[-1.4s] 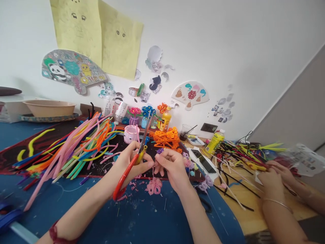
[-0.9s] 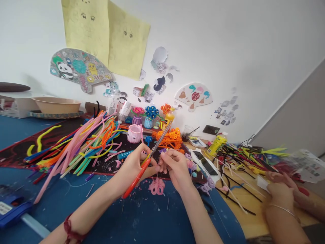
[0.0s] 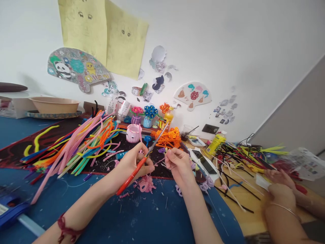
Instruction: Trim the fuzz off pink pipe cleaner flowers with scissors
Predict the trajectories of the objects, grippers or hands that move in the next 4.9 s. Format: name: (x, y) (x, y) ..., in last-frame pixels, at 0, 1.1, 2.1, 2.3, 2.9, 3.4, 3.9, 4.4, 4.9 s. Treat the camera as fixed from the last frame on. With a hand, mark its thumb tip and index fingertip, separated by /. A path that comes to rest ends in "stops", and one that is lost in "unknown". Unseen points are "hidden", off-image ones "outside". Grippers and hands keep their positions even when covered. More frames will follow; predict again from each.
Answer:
scissors with red and yellow handles: (148, 153) (144, 152) (145, 152) (145, 152) (144, 151) (142, 150) (143, 151) (145, 153) (146, 155)
pink pipe cleaner flower: (146, 183) (144, 186) (145, 188) (144, 188) (139, 186) (140, 186) (143, 192) (149, 183) (149, 188)
right hand: (167, 150)/(169, 158) (168, 155)/(168, 159) (166, 156)/(165, 156) (166, 157)/(165, 158) (164, 159)/(167, 162) (165, 156)/(163, 154) (161, 156)/(164, 156) (165, 152)/(166, 152) (157, 161)/(158, 162)

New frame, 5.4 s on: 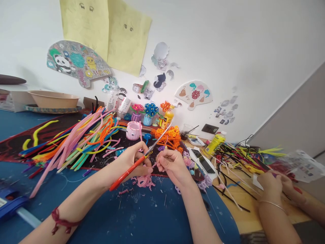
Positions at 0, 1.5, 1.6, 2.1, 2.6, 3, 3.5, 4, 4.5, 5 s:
scissors with red and yellow handles: (146, 154) (142, 146) (143, 146) (145, 149) (140, 142) (133, 136) (131, 137) (134, 139) (138, 145) (145, 147)
pink pipe cleaner flower: (145, 180) (150, 174) (151, 174) (150, 169) (148, 156) (154, 153) (163, 157) (167, 150) (169, 154) (188, 142)
left hand: (156, 172)/(147, 158) (156, 164)/(151, 154) (156, 165)/(152, 152) (156, 165)/(146, 152) (153, 156)/(138, 145) (150, 146)/(137, 144) (146, 145)/(131, 139) (148, 152)/(134, 151) (151, 161)/(136, 165) (146, 153)/(138, 146)
right hand: (158, 159)/(158, 162) (161, 153)/(163, 154) (162, 153)/(164, 153) (160, 154)/(161, 152) (144, 163)/(146, 150) (149, 156)/(147, 151) (168, 149)/(152, 158) (156, 159)/(160, 146) (158, 158)/(162, 152) (180, 142)/(180, 143)

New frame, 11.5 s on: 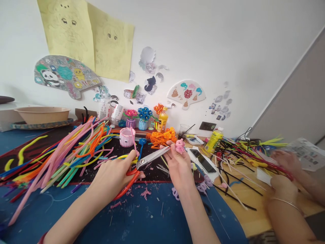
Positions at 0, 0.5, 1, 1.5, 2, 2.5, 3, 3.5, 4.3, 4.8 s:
scissors with red and yellow handles: (142, 162) (142, 162) (143, 163) (142, 163) (142, 163) (142, 162) (139, 156) (143, 160) stops
left hand: (139, 169)/(133, 163) (138, 168)/(133, 163) (141, 172)/(134, 163) (140, 169)/(132, 166) (139, 169)/(133, 162) (138, 172)/(133, 163) (137, 164)/(131, 159) (141, 167)/(135, 158) (134, 168)/(136, 157) (139, 167)/(132, 162)

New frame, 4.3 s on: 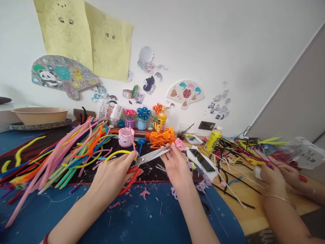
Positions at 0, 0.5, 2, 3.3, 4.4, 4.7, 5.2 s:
scissors with red and yellow handles: (142, 159) (142, 161) (141, 161) (129, 149) (141, 160) (144, 163) (144, 161)
pink pipe cleaner flower: (179, 144) (179, 144) (178, 145) (175, 145) (170, 144) (177, 144) (179, 145)
left hand: (133, 168)/(135, 157) (137, 167)/(131, 162) (135, 165)/(129, 162) (138, 157)/(126, 158) unknown
right hand: (172, 143)/(173, 145) (172, 143)/(172, 145) (171, 144)/(172, 145) (167, 146)/(171, 148) (163, 147)/(165, 145) (169, 146)/(171, 146) (171, 145)/(173, 146)

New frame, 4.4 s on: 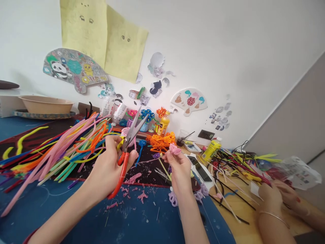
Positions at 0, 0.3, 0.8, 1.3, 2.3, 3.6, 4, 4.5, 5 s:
scissors with red and yellow handles: (143, 161) (146, 164) (145, 162) (145, 162) (146, 165) (145, 163) (139, 154) (147, 166) (148, 168)
pink pipe cleaner flower: (174, 149) (180, 149) (182, 151) (182, 150) (183, 150) (183, 150) (183, 148) stops
right hand: (167, 151)/(168, 149) (173, 151)/(174, 151) (175, 150)/(176, 151) (174, 149)/(176, 152) (177, 147)/(176, 148) (177, 148)/(176, 149) (177, 149)/(177, 149) (182, 148)/(181, 145) (182, 149)/(180, 147)

